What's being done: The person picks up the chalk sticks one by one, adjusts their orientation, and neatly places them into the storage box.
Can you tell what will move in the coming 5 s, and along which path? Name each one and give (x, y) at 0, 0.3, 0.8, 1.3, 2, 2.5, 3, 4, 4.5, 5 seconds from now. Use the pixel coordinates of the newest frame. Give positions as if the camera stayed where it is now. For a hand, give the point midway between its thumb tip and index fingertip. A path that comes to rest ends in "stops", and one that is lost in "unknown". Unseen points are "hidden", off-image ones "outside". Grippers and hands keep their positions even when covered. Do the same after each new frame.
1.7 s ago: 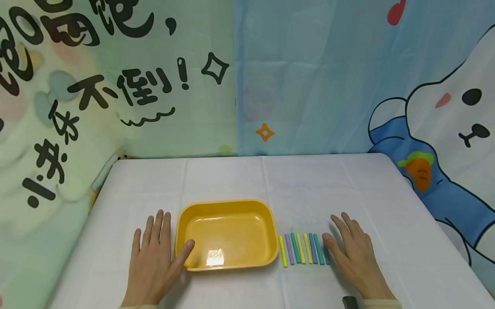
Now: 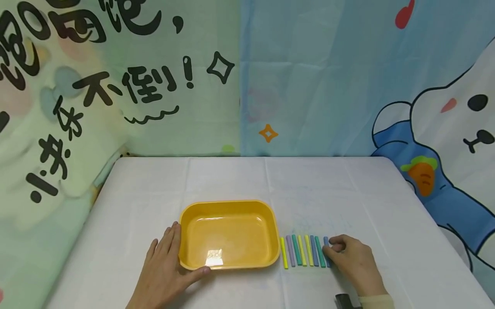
blue chalk stick: (328, 251) (328, 251) (319, 240) (298, 232) (256, 229) (231, 231) (210, 237) (203, 244) (195, 245) (195, 245)
right hand: (339, 239) (340, 239) (331, 227) (310, 220) (270, 217) (248, 219) (230, 225) (224, 232) (230, 227) (247, 223)

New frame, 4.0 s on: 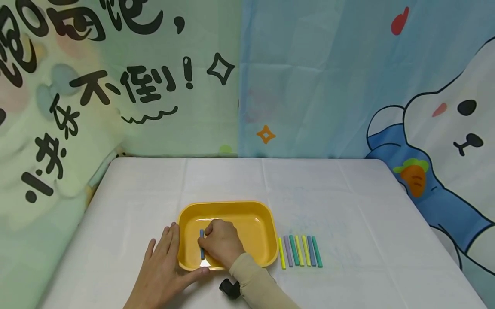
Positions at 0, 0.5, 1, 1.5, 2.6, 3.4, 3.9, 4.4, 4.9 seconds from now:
right hand: (222, 233) (229, 228) (246, 223) (263, 219) (310, 222) (328, 238) stops

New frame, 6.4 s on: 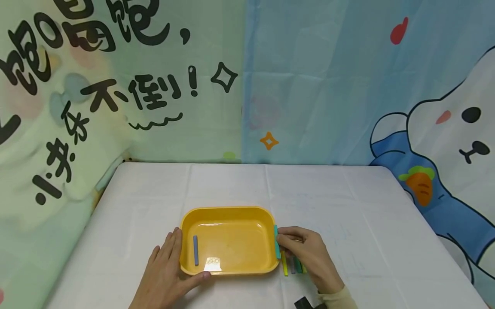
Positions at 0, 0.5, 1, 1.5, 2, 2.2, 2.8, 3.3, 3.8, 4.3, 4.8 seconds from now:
green chalk stick: (277, 242) (259, 233) (243, 231) (223, 234) (208, 236) (205, 238) (201, 245) stops
right hand: (290, 227) (275, 220) (259, 217) (241, 221) (227, 226) (224, 229) (221, 235) (220, 238) (220, 236) (228, 236) (240, 236)

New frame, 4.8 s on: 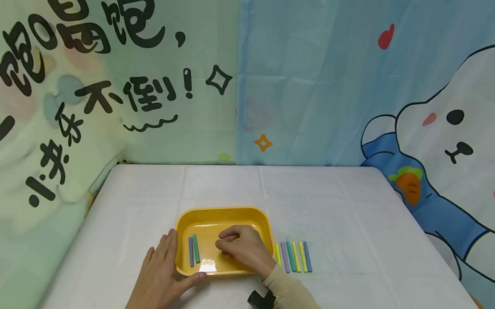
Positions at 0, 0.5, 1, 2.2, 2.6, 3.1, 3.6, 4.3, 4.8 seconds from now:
blue chalk stick: (307, 257) (307, 257) (307, 257) (307, 257) (307, 258) (307, 257) (308, 258) (304, 251) (286, 246)
right hand: (235, 236) (253, 230) (290, 218) (320, 243) (320, 244) (321, 245) (321, 245) (316, 237) (300, 232)

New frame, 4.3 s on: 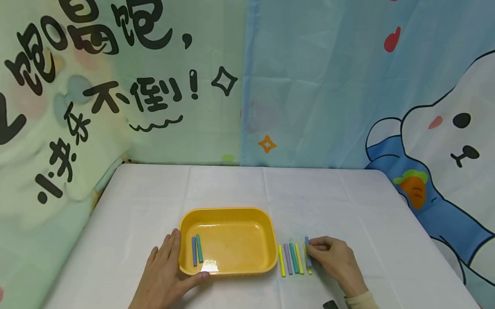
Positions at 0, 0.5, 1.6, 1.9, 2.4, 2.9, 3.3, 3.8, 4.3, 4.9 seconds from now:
blue chalk stick: (308, 252) (290, 247) (257, 229) (245, 229) (223, 239) (214, 242) (207, 245) (205, 248) stops
right hand: (320, 239) (304, 234) (273, 216) (262, 216) (241, 227) (232, 232) (225, 236) (223, 239) (224, 236) (240, 230)

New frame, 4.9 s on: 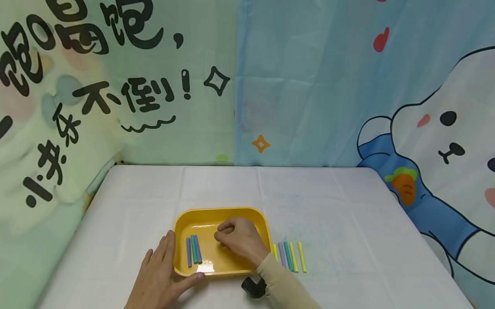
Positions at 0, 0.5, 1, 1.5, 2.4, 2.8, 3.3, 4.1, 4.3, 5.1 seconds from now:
yellow chalk stick: (302, 257) (302, 257) (302, 257) (302, 257) (302, 257) (301, 257) (288, 252) (268, 245) (264, 242) (228, 238)
right hand: (235, 229) (249, 229) (278, 225) (303, 233) (314, 245) (314, 244) (300, 238) (281, 231) (277, 228) (246, 225)

